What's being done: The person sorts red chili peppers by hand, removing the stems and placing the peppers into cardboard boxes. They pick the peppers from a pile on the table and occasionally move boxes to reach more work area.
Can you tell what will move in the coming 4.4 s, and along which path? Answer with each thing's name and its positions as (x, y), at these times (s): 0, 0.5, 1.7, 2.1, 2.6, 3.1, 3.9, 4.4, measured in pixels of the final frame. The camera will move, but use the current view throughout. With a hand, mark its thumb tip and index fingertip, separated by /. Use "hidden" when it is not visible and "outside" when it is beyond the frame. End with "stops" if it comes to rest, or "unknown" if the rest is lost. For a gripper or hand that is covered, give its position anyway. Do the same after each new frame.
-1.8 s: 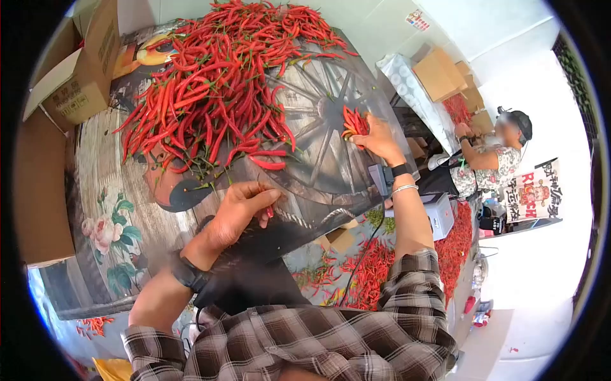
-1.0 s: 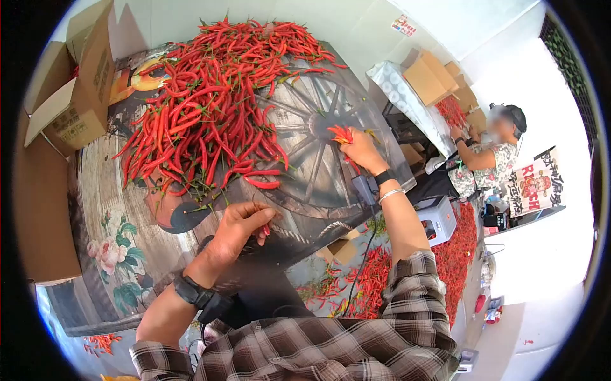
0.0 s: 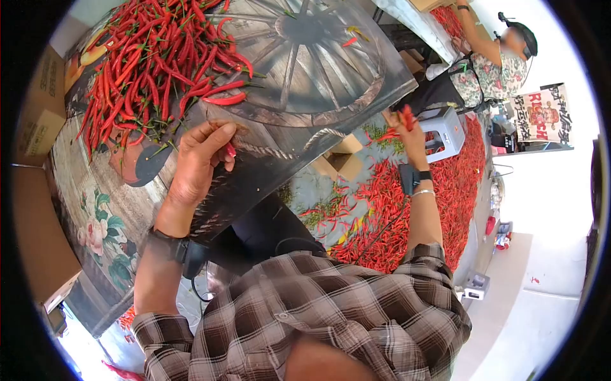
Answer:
small red chili pepper: (349, 42) (349, 42) (373, 35) (369, 31) (380, 37) (393, 44) (304, 106) (212, 122)
yellowish chili scrap: (355, 30) (355, 30) (355, 30) (354, 29) hidden hidden (304, 113) hidden
right hand: (397, 123)/(401, 118) (405, 106)/(403, 107) (369, 41)/(371, 36) (364, 37)/(366, 35) (424, 27)/(425, 28) (398, 45)/(390, 46) (314, 93)/(307, 98) (233, 115)/(225, 109)

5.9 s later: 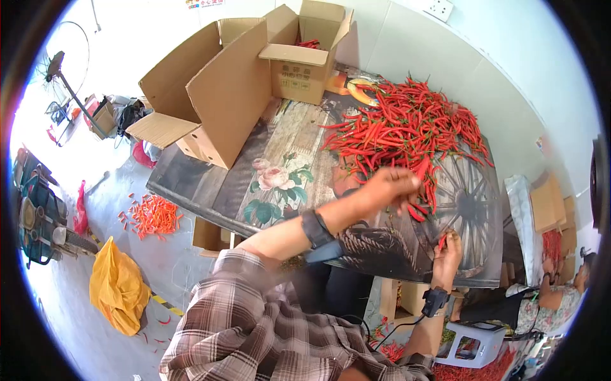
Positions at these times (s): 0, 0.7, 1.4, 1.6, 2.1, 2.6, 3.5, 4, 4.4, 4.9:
short red chili pepper: (421, 171) (308, 23) hidden hidden hidden hidden hidden hidden hidden hidden
small red chili pepper: (442, 240) (442, 242) (422, 239) (415, 231) (417, 238) (387, 242) (342, 220) (343, 220) (349, 227) (398, 233)
left hand: (416, 179)/(419, 191) (318, 29)/(319, 30) (422, 238)/(423, 229) (418, 233)/(418, 230) (413, 243)/(415, 242) (400, 230)/(405, 232) (339, 205)/(356, 215) (343, 205)/(358, 214) (361, 211)/(371, 224) (407, 220)/(405, 241)
right hand: (450, 235)/(450, 231) (453, 235)/(453, 233) (434, 231)/(434, 225) (423, 226)/(423, 222) (426, 231)/(429, 230) (423, 293)/(422, 291) (441, 255)/(438, 262) (442, 256)/(440, 262) (442, 255)/(439, 263) (442, 255)/(441, 267)

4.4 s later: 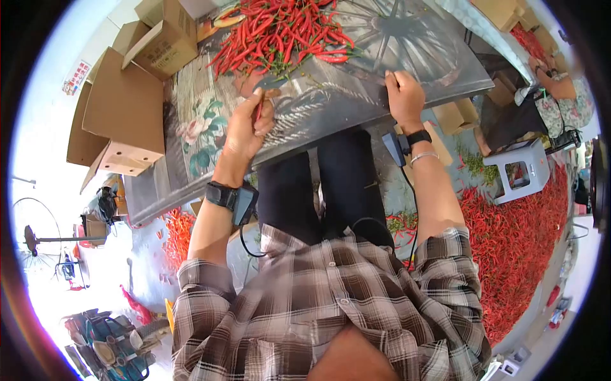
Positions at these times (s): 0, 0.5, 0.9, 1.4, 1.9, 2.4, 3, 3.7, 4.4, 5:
small red chili pepper: (259, 110) (305, 78) (294, 73) hidden hidden hidden hidden hidden hidden hidden
plump red chili pepper: (331, 59) (331, 59) (331, 59) (331, 59) (328, 55) (300, 67) (295, 72) (290, 68) hidden hidden
slender red chili pepper: (333, 52) (333, 52) (333, 52) (333, 52) (333, 52) (333, 52) (332, 53) (296, 63) hidden hidden
left hand: (255, 88)/(277, 92) (304, 62)/(320, 80) (293, 59)/(309, 73) (290, 59)/(304, 71) (287, 61)/(298, 67) (301, 65)/(307, 71) (285, 60)/(293, 68) (298, 64)/(300, 64) (286, 62)/(291, 62) (293, 59)/(296, 61)
right hand: (388, 74)/(395, 84) (388, 74)/(398, 86) (386, 75)/(396, 85) (382, 73)/(380, 70) (339, 59)/(337, 50) (318, 79)/(315, 65) (346, 52)/(345, 47) (315, 76)/(311, 64) (315, 39)/(311, 37) (313, 57)/(313, 51)

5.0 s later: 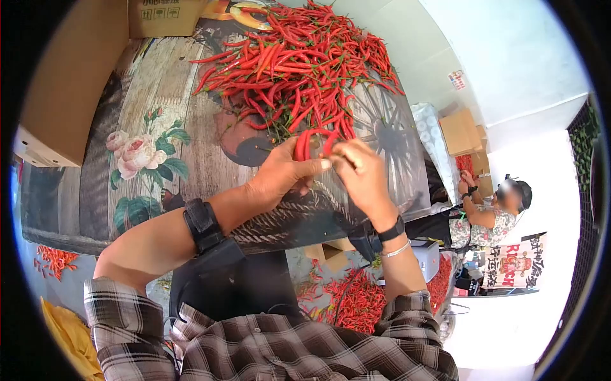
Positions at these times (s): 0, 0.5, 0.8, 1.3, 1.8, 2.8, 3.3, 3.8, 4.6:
bunch of red chili peppers: (305, 146) (305, 146) (308, 146) (303, 149) (307, 149) (284, 126) (286, 129) (286, 130) (283, 141)
handful of green chili stems: hidden hidden hidden hidden (284, 132) (299, 151) (307, 187) (321, 276) hidden
left hand: (328, 158)/(321, 154) (321, 151)/(312, 151) (316, 156)/(315, 154) (324, 163)/(315, 159) (319, 147)/(315, 161) (287, 105)/(287, 122) (288, 108)/(290, 124) (290, 112)/(292, 127) (302, 127)/(301, 133)
right hand: (338, 158)/(341, 151) (334, 159)/(332, 161) (353, 144)/(349, 136) (354, 151)/(355, 147) (330, 184)/(330, 179) (293, 168)/(302, 131) (301, 192)/(306, 180) (328, 281)/(330, 275) (342, 162)/(350, 161)

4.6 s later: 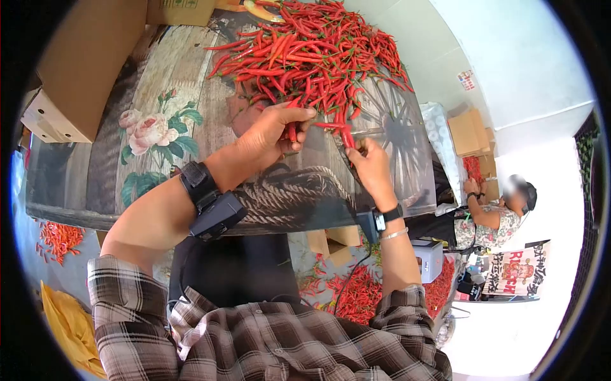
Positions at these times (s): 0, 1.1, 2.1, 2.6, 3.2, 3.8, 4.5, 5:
bunch of red chili peppers: (293, 124) (316, 143) (297, 129) (307, 130) (303, 127) (303, 127) (306, 130) (298, 119)
left hand: (312, 111)/(311, 117) (332, 145)/(328, 151) (316, 114)/(312, 119) (325, 121)/(321, 132) (312, 102)/(312, 125) (324, 123)/(317, 122) (326, 124)/(318, 132) (311, 104)/(311, 120)
right hand: (350, 150)/(358, 150) (347, 135)/(342, 135) (347, 150)/(353, 146) (329, 149)/(332, 142) (345, 154)/(344, 151) (344, 147)/(346, 148) (322, 165)/(327, 166) (348, 141)/(352, 140)

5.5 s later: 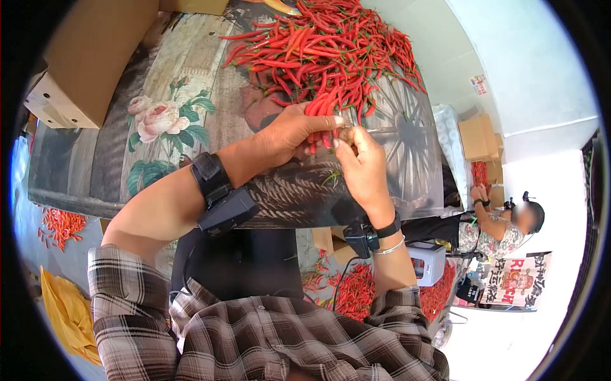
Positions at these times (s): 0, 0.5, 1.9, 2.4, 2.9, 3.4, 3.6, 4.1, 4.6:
bunch of red chili peppers: (321, 121) (315, 116) (324, 127) (330, 133) (325, 124) (315, 121) (318, 124) (367, 209) (347, 200)
left hand: (340, 121)/(331, 124) (331, 102)/(327, 118) (341, 135)/(337, 134) (341, 146)/(341, 145) (336, 130)/(337, 132) (328, 118)/(331, 116) (328, 124)/(331, 119) (379, 214)/(380, 195) (360, 209)/(355, 183)
right hand: (338, 143)/(343, 142) (355, 144)/(358, 149) (363, 123)/(356, 130) (366, 128)/(369, 134) (396, 177)/(388, 184) (414, 183)/(401, 187) (415, 185)/(401, 188) (412, 185)/(400, 188) (407, 186)/(397, 185)

